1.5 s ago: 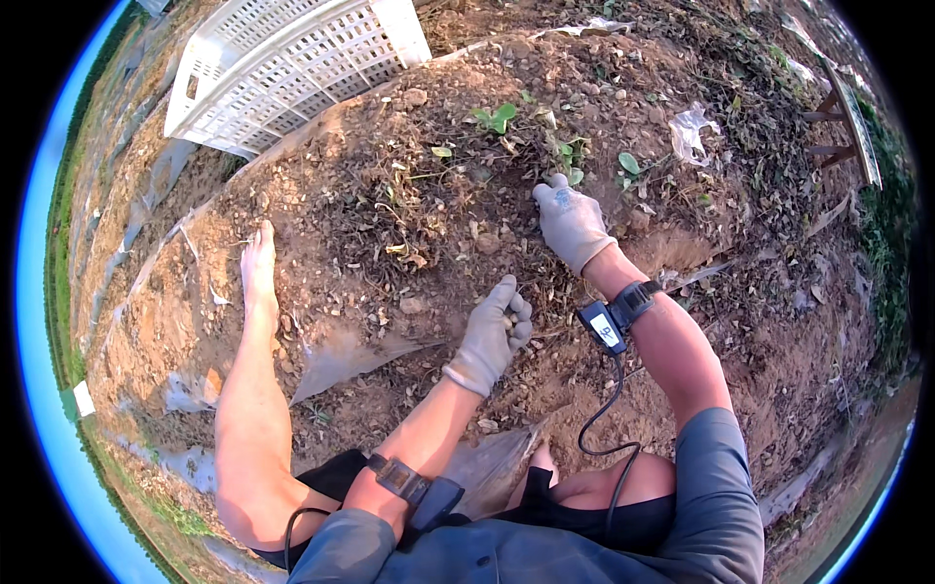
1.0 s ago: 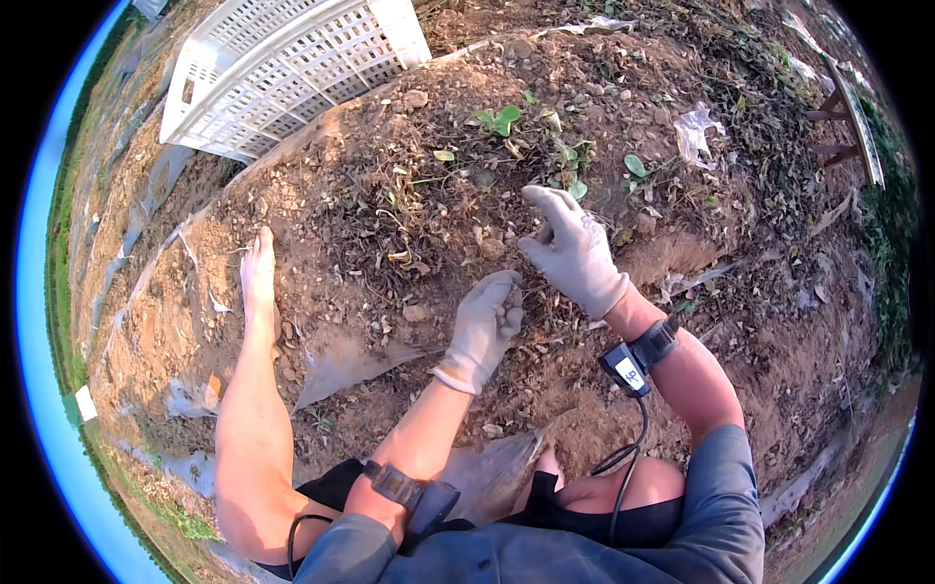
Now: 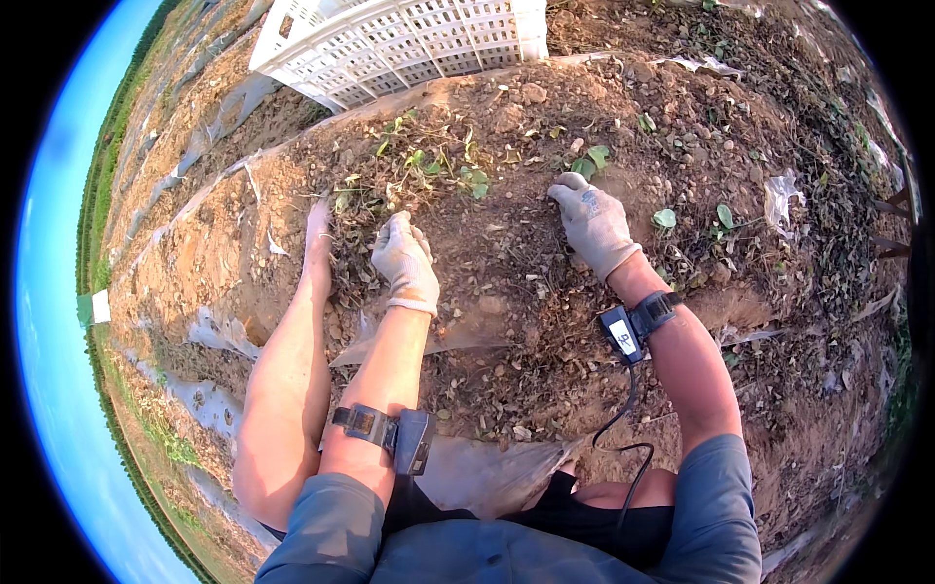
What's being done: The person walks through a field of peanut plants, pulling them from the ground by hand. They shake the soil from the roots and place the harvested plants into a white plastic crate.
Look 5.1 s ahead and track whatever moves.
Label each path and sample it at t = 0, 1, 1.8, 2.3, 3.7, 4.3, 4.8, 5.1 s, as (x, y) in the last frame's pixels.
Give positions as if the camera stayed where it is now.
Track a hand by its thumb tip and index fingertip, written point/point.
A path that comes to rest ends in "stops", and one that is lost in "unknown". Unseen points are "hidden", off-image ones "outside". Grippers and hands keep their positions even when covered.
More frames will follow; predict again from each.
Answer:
left hand: (395, 215)/(400, 224) (450, 213)/(457, 213) outside (492, 323)/(491, 318) (460, 369)/(454, 357) (489, 406)/(485, 395) (499, 408)/(487, 400) (505, 395)/(498, 394)
right hand: (568, 206)/(555, 193) (589, 148)/(584, 143) (723, 323)/(724, 303) (695, 417)/(696, 402) (518, 444)/(500, 428) (559, 395)/(563, 384) (590, 400)/(592, 396) (547, 430)/(546, 425)

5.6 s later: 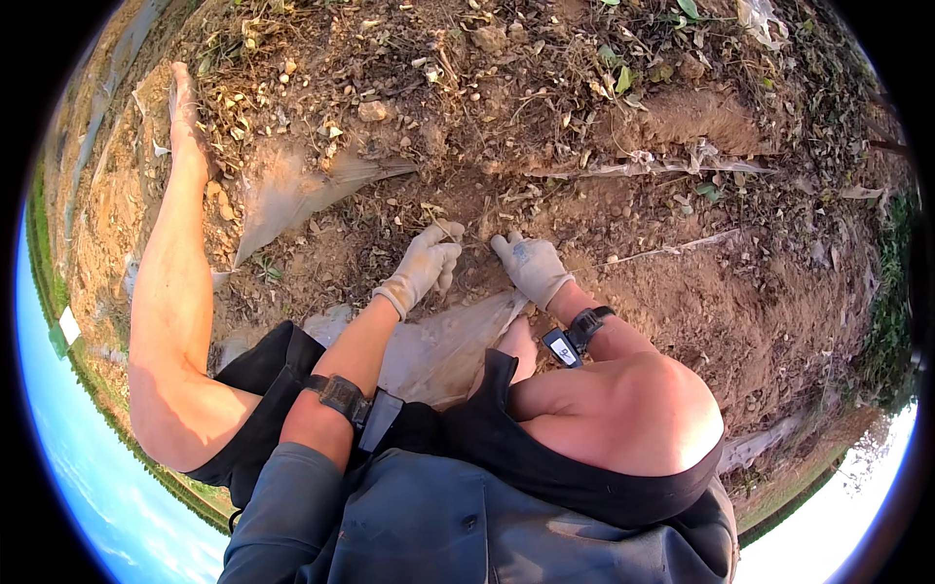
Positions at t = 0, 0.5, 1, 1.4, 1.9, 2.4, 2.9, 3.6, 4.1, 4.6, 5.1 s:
handful of peanut pods: hidden (466, 267) (486, 269) (495, 277) (472, 280) (477, 269) hidden hidden hidden hidden (508, 268)
left hand: (455, 247)/(459, 241) (474, 235)/(485, 232) (502, 242)/(513, 241) (511, 247)/(526, 247) (488, 264)/(496, 262) (492, 244)/(499, 248) (514, 243)/(515, 263) (402, 218)/(417, 247) (412, 241)/(414, 269) (471, 233)/(470, 266) (511, 221)/(522, 238)
right hand: (512, 263)/(501, 247) (494, 264)/(505, 250) (602, 264)/(608, 255) (513, 283)/(519, 260) (540, 221)/(545, 213) (538, 217)/(545, 199) (516, 265)/(517, 259) (491, 259)/(500, 273) (572, 162)/(569, 144) (602, 152)/(614, 149) (520, 219)/(501, 211)

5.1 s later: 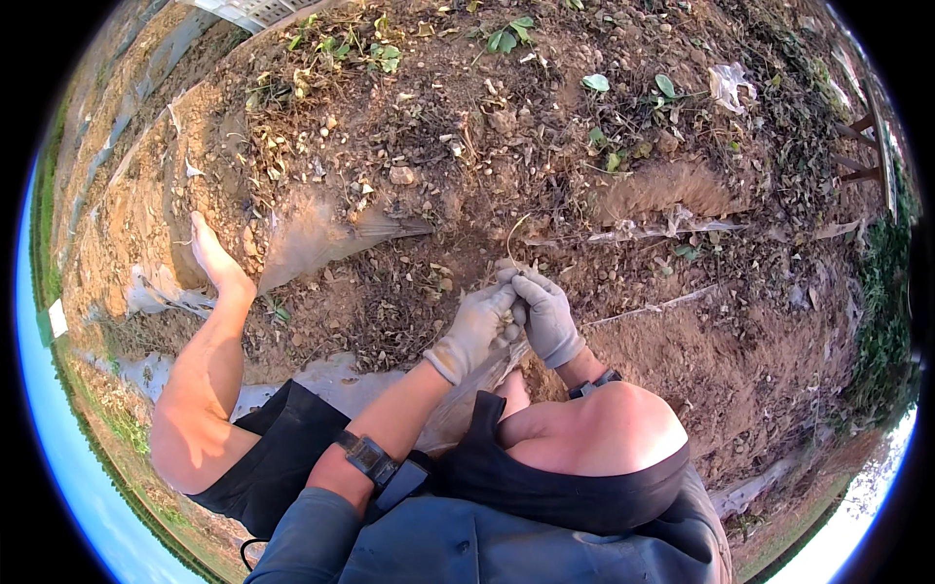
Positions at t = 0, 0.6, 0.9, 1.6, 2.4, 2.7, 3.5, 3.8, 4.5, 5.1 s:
handful of peanut pods: (505, 321) (495, 296) (351, 23) hidden hidden hidden hidden hidden hidden hidden
left hand: (510, 280)/(519, 295) (500, 260)/(514, 273) outside/(356, 4) (443, 320)/(448, 298) (320, 328)/(314, 312) (401, 326)/(399, 306) (289, 321)/(288, 319) (328, 334)/(320, 332) (373, 321)/(368, 314) (373, 307)/(363, 309)
right hand: (517, 279)/(501, 272) (511, 269)/(501, 271) (533, 307)/(531, 305) (539, 313)/(538, 310) (528, 313)/(529, 308) (538, 311)/(536, 305) (552, 311)/(552, 302) (554, 306)/(555, 303) (546, 305)/(545, 302) (543, 304)/(542, 297)

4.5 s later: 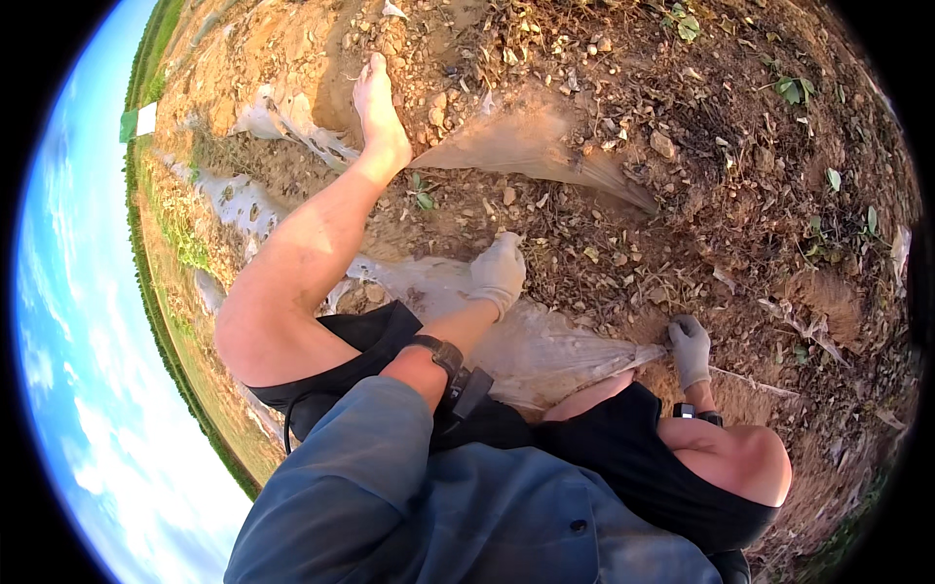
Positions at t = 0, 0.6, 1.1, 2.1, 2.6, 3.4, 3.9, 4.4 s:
left hand: (518, 251)/(515, 241) (524, 237)/(510, 232) (635, 316)/(631, 305) (632, 301)/(620, 291) (730, 165)/(705, 146) (781, 35)/(763, 21) unknown
right hand: (673, 324)/(672, 320) (676, 323)/(677, 315) (638, 321)/(638, 318) (743, 249)/(757, 214) (865, 272)/(883, 261) (824, 251)/(832, 225) (885, 169)/(883, 153) (900, 229)/(905, 217)

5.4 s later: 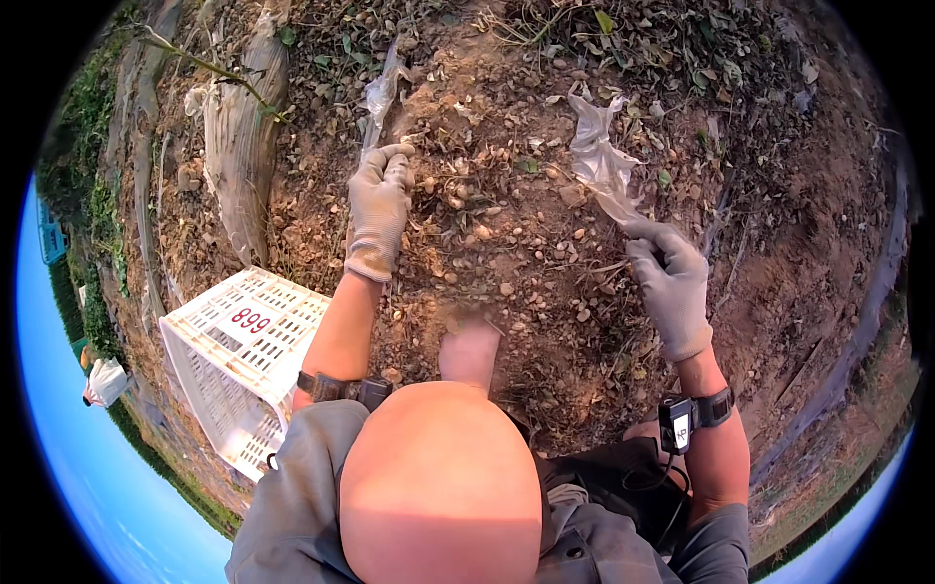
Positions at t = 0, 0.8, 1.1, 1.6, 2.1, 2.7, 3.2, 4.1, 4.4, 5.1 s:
handful of peanut pods: hidden (427, 208) (390, 206) (407, 187) (427, 167) (384, 213) (350, 254) hidden hidden hidden
left hand: (407, 158)/(415, 152) (429, 151)/(444, 170) (375, 162)/(398, 174) (446, 189)/(424, 177) (412, 136)/(441, 136) (424, 166)/(440, 174) (368, 247)/(379, 243) (278, 373)/(268, 349) (375, 292)/(379, 278) (377, 157)/(375, 144)
right hand: (636, 248)/(633, 233) (585, 216)/(578, 205) (496, 180)/(489, 170) (499, 157)/(496, 144) (460, 192)/(442, 152) (501, 242)/(499, 218) (456, 271)/(441, 228) (502, 256)/(488, 251) (515, 247)/(499, 239) (516, 237)/(497, 211)

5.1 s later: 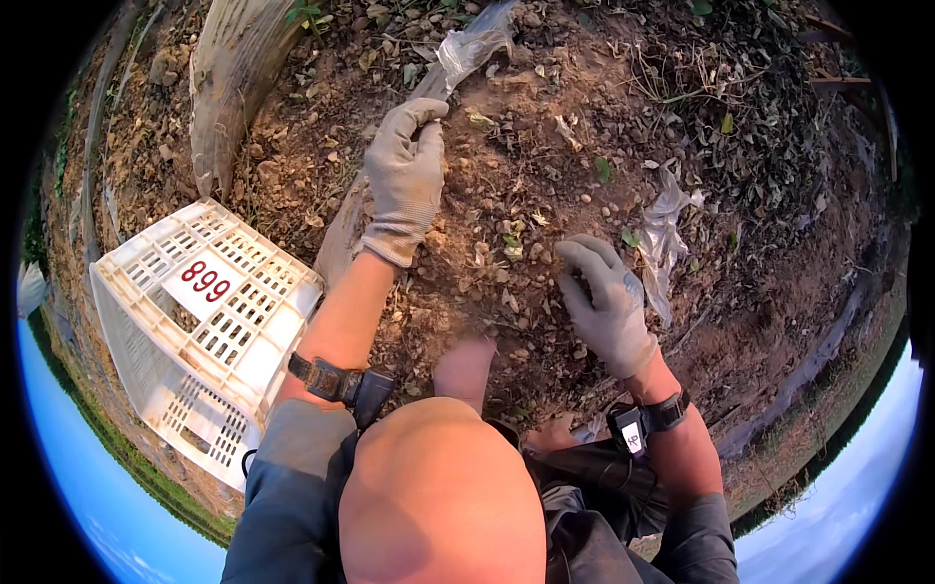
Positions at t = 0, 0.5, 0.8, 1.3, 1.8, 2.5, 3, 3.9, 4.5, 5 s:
crumpled scrap of white plastic film: (662, 238) (630, 230) (622, 234) stops
dry tangled peanut stems: (675, 85) (675, 85) (675, 85) (675, 85) (675, 85) (675, 85) (675, 85) (675, 85) (720, 171) (815, 235)
left hand: (434, 125)/(439, 109) (505, 264)/(514, 248) (523, 274)/(546, 256) (498, 215)/(513, 177) (514, 243)/(532, 232) (565, 292)/(584, 273) (552, 253)/(558, 239) (544, 230)/(557, 201) (528, 208)/(534, 188) (514, 200)/(531, 175)
right hand: (567, 279)/(562, 249) (564, 327)/(570, 286) (572, 349)/(577, 321) (553, 351)/(551, 318) (615, 328)/(638, 292) (668, 301)/(692, 272) (636, 316)/(649, 280) (704, 191)/(741, 159) (722, 205)/(718, 188) (809, 255)/(803, 231)

